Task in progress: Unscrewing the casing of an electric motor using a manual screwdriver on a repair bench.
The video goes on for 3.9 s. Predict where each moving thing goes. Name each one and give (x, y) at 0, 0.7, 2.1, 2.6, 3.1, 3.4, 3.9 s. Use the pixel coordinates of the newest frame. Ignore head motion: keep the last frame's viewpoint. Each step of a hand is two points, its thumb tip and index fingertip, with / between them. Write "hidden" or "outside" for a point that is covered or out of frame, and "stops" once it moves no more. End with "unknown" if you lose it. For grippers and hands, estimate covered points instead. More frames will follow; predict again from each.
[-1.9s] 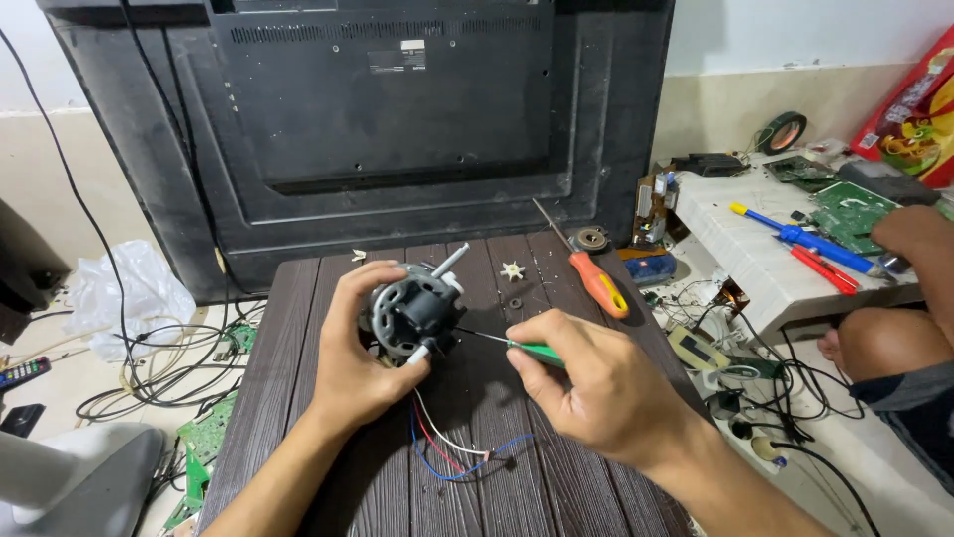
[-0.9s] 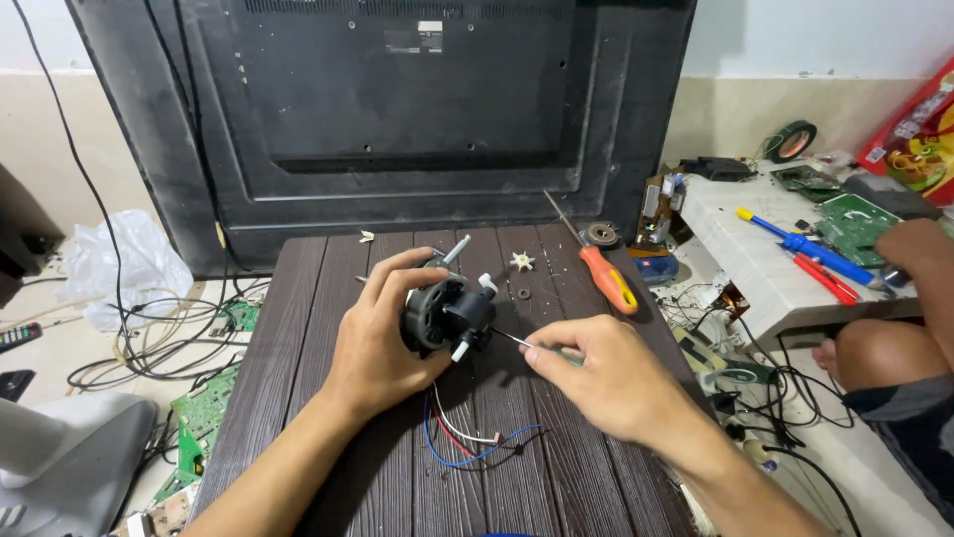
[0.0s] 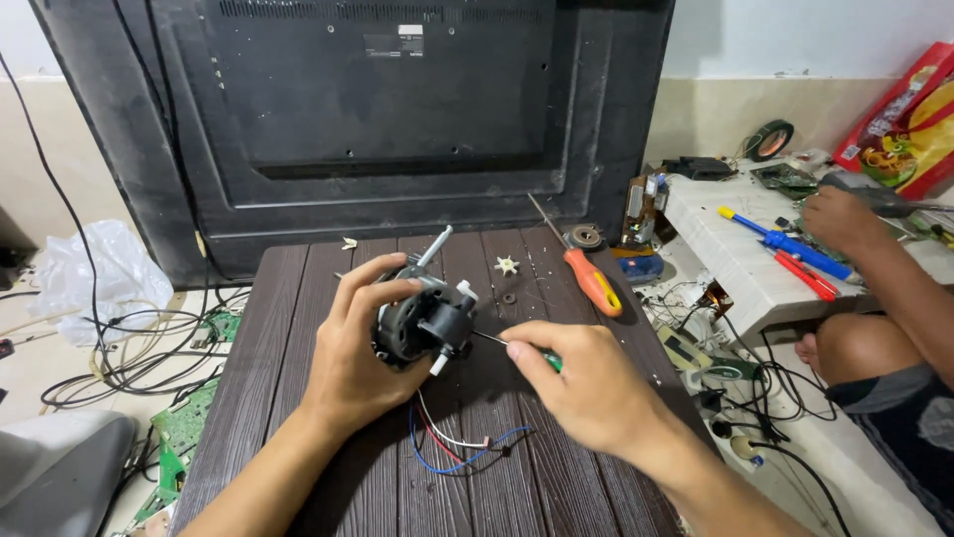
black plastic motor gearbox casing: (447, 324) (448, 328) (448, 317) (441, 306) (433, 305) (438, 306) (452, 297)
green-handled screwdriver: (537, 354) (510, 353) (523, 353) (532, 323) (516, 306) (506, 338) (556, 318)
left hand: (433, 347)/(411, 285) (433, 345)/(407, 291) (420, 347)/(414, 279) (429, 345)/(406, 268) (434, 347)/(400, 263) (433, 348)/(402, 268) (429, 348)/(420, 273)
right hand: (518, 352)/(505, 343) (513, 361)/(498, 334) (498, 348)/(507, 334) (538, 289)/(537, 289) (484, 314)/(514, 283) (473, 356)/(490, 314) (548, 320)/(543, 304)

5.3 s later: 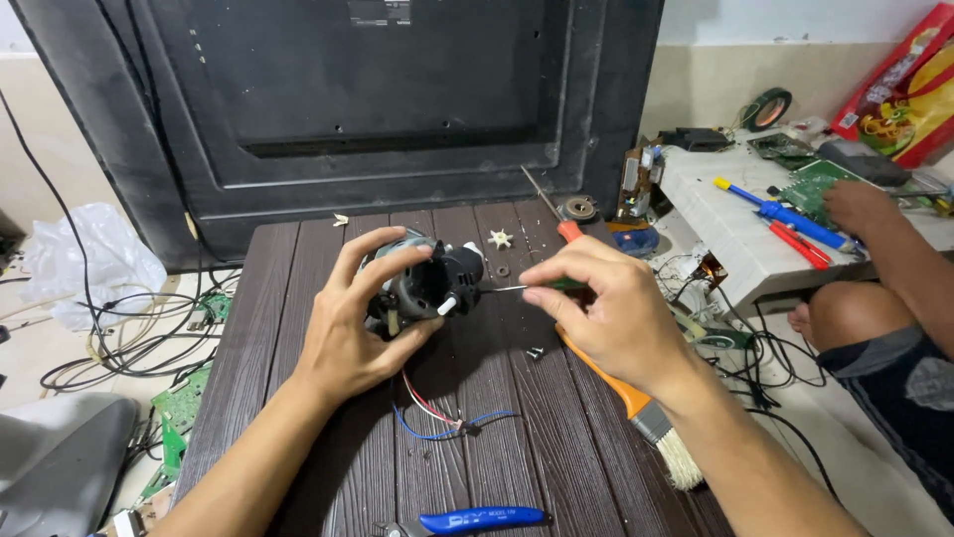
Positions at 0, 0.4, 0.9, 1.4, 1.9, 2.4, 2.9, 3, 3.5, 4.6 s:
green-handled screwdriver: (547, 285) (558, 283) (552, 275) (566, 285) (545, 360) (505, 352) (505, 359) (505, 360) (508, 360) (532, 333)
right hand: (534, 292)/(524, 284) (528, 276)/(524, 260) (527, 292)/(531, 256) (535, 285)/(532, 273) (528, 317)/(506, 294) (490, 318)/(480, 307) (488, 319)/(481, 307) (491, 314)/(483, 300) (492, 317)/(482, 301) (518, 283)/(510, 293)

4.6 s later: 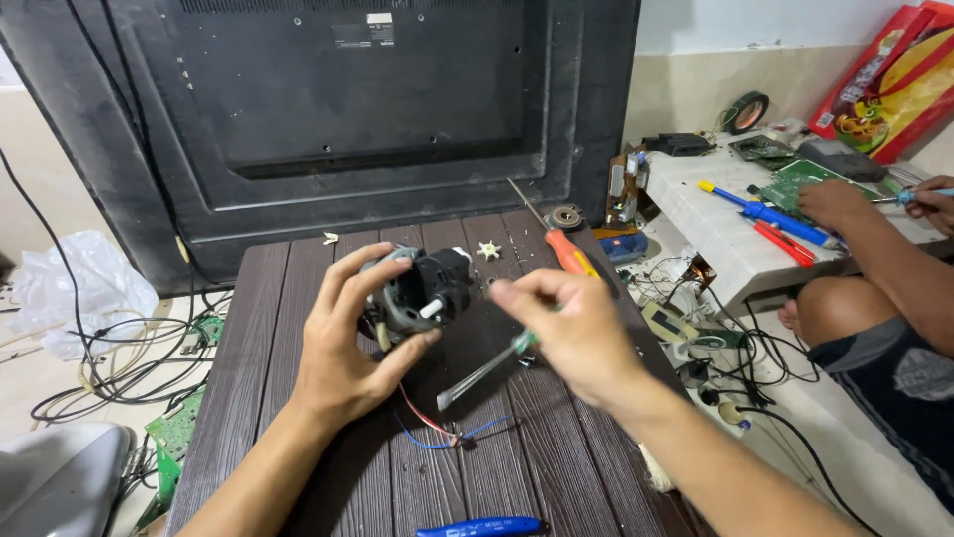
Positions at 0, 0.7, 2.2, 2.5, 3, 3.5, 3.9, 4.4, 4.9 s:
black plastic motor gearbox casing: (443, 282) (423, 271) (446, 288) (445, 288) (444, 288) (443, 289) (448, 292) (452, 300) (468, 319)
green-handled screwdriver: (522, 345) (544, 275) (555, 280) (551, 290) (559, 316) (513, 309) (519, 314) (544, 304) hidden
left hand: (430, 338)/(401, 262) (416, 328)/(380, 254) (427, 342)/(408, 271) (426, 343)/(407, 270) (426, 344)/(407, 273) (428, 345)/(402, 269) (431, 347)/(406, 270) (425, 342)/(428, 280) (426, 353)/(443, 287)
right hand: (505, 296)/(498, 306) (541, 290)/(540, 269) (534, 288)/(532, 290) (530, 308)/(527, 302) (546, 324)/(531, 322) (487, 331)/(483, 320) (482, 326)/(476, 313) (517, 309)/(516, 304) (459, 359)/(463, 290)

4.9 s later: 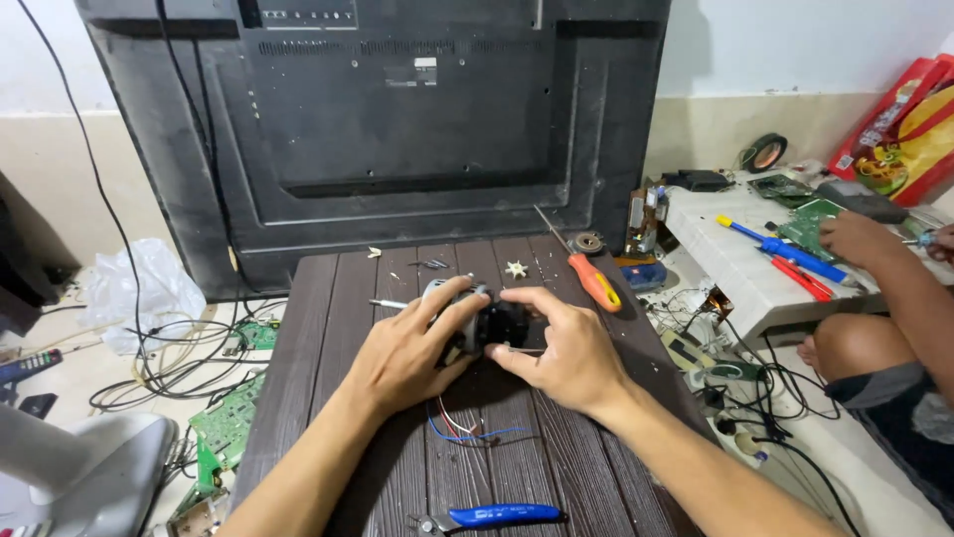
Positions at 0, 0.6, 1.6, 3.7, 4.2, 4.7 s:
silver electric motor with wires: (443, 313) (430, 301) (415, 283) stops
black plastic motor gearbox casing: (505, 324) (556, 284) (497, 303) (497, 311) (505, 308) (496, 302)
left hand: (463, 354)/(484, 294) (437, 345)/(442, 278) (530, 322)/(489, 252) (512, 318)/(484, 253) (508, 310)/(512, 277) (499, 302)/(504, 267)
right hand: (496, 359)/(502, 298) (550, 305)/(561, 258) (526, 303)/(511, 280) unknown

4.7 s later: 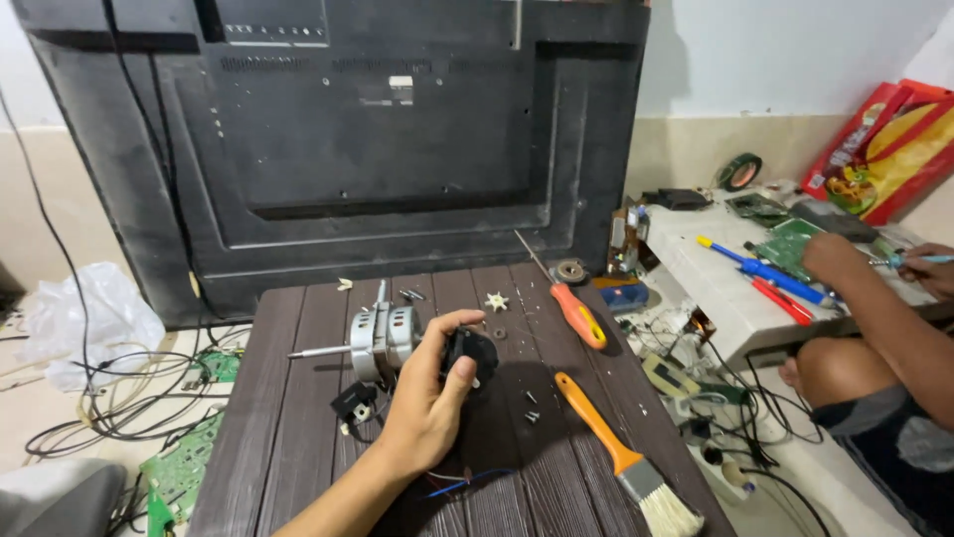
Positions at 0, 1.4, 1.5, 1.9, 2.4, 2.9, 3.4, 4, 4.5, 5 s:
black plastic motor gearbox casing: (470, 358) (463, 346) (460, 341) (465, 332) (448, 316) (448, 326) (432, 317) (418, 308) (429, 310) (432, 310)
green-handled screwdriver: hidden (518, 349) (521, 347) (526, 347) (488, 311) (522, 326) (529, 344) (507, 358) (515, 358) (517, 357)
left hand: (473, 360)/(480, 318) (476, 384)/(452, 294) (471, 379)/(453, 294) (466, 366)/(448, 289) (431, 332)/(433, 275) (432, 340)/(453, 292) (425, 333)/(427, 283) (403, 320)/(403, 270) (423, 325)/(424, 281) (417, 322)/(421, 279)
right hand: (675, 512)/outside (492, 365)/(477, 331) (494, 360)/(479, 336) (496, 361)/(495, 347) (500, 331)/(482, 309) (508, 330)/(494, 315) (514, 350)/(503, 335) (490, 362)/(481, 353) stops

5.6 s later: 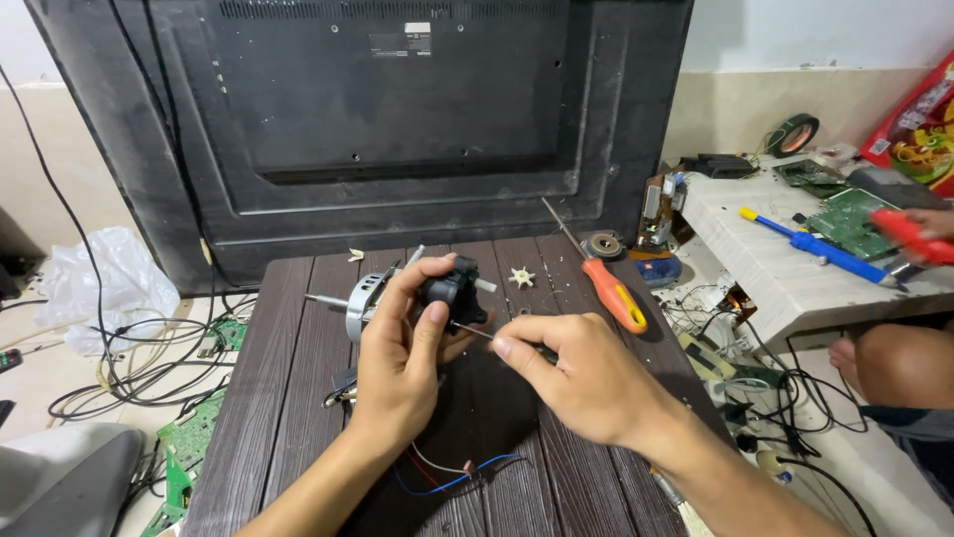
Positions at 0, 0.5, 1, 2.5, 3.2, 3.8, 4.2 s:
black plastic motor gearbox casing: (452, 292) (452, 291) (448, 292) (429, 284) stops
green-handled screwdriver: (529, 348) (497, 330) (490, 333) (533, 329) (542, 340) (550, 332) (539, 335)
left hand: (446, 310)/(448, 264) (447, 309)/(445, 264) (440, 307)/(440, 261) (408, 293)/(412, 247) stops
right hand: (507, 348)/(498, 357) (506, 327)/(539, 359) (500, 332)/(526, 353) (535, 296)/(534, 327) (515, 349)/(523, 337) (520, 329)/(535, 304) (509, 344)/(523, 309)

